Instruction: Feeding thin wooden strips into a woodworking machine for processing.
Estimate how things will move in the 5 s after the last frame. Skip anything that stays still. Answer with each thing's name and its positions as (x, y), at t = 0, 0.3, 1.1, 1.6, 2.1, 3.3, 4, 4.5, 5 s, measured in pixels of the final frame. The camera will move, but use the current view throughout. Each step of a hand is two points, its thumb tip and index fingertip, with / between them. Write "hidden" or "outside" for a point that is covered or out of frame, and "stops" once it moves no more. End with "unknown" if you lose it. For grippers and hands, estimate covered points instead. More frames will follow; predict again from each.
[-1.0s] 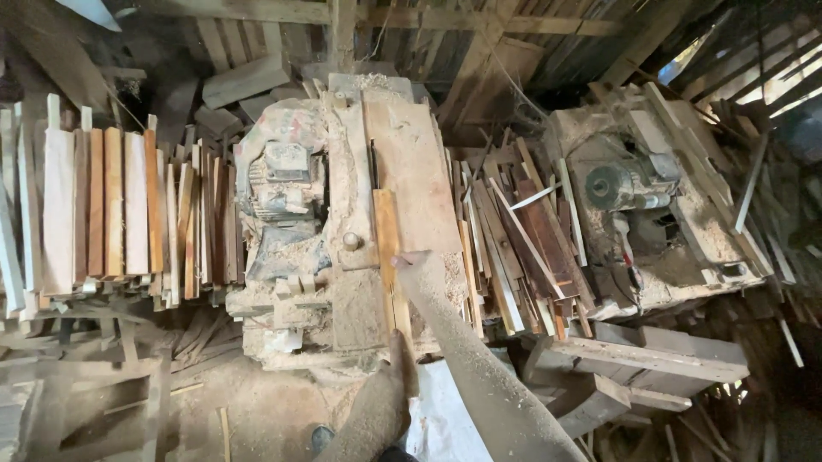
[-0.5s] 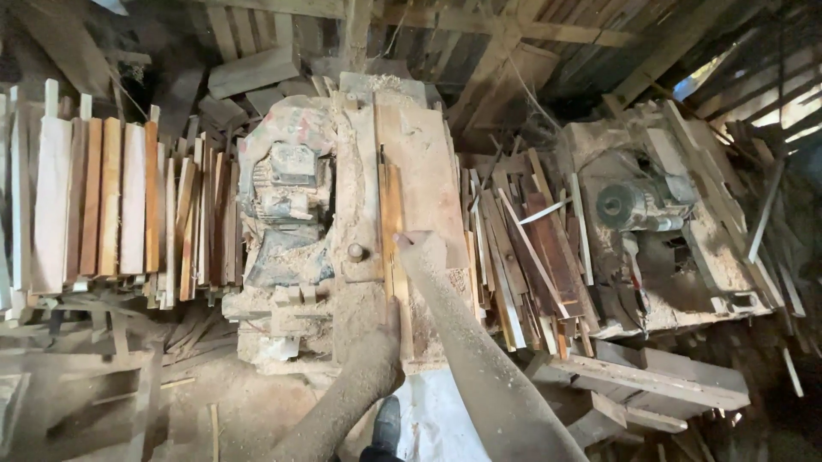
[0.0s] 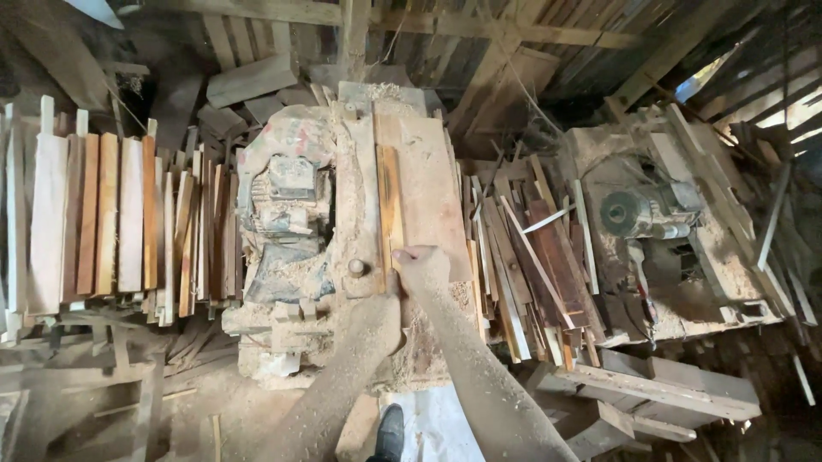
yellow-brown wooden strip: (390, 231) (389, 211) (445, 303) (405, 349) (394, 319) (388, 233) (407, 384) (415, 338) (396, 338)
reddish wooden strip: hidden hidden (464, 306) (444, 281) stops
left hand: (390, 324)/(391, 271) (387, 297)/(388, 254) (450, 380)/(436, 379) (419, 417)/(423, 420) outside/(386, 382) (381, 323)/(390, 276) outside (418, 418)/(414, 405) outside/(390, 387)
right hand: (390, 256)/(396, 253) (384, 237)/(390, 235) (467, 316)/(471, 337) (407, 345)/(423, 355) (379, 299)/(388, 301) (390, 256)/(396, 265) (427, 392)/(404, 364) (411, 292)/(415, 303) (392, 301)/(394, 301)

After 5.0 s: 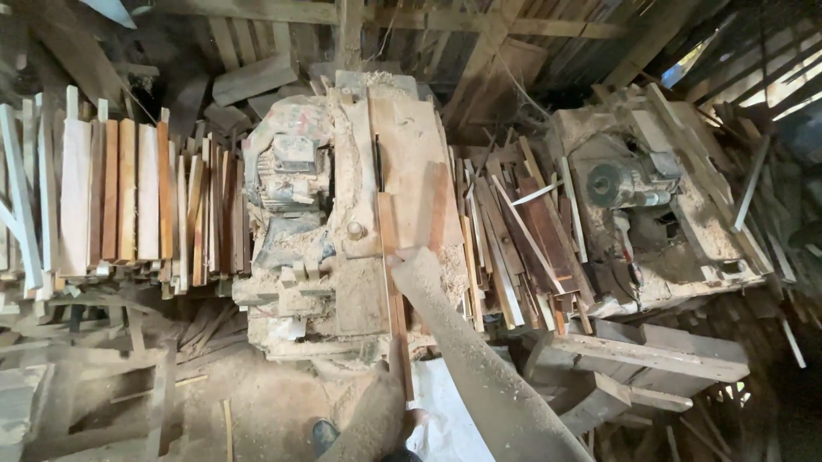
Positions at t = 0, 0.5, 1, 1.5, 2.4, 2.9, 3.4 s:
yellow-brown wooden strip: (394, 293) (392, 265) (388, 229) (383, 199) (397, 304) (419, 228) (407, 263)
left hand: (412, 418)/(390, 336) (390, 382)/(397, 312) (380, 307)/(391, 265) (391, 272)/(388, 231) (416, 381)/(411, 379) (431, 296)/(418, 292) (429, 353)/(400, 337)
right hand: (390, 260)/(392, 261) (388, 235)/(390, 239) (390, 248)/(397, 259) (391, 216)/(392, 215) (420, 289)/(437, 281) (434, 256)/(439, 246) (398, 264)/(409, 253)

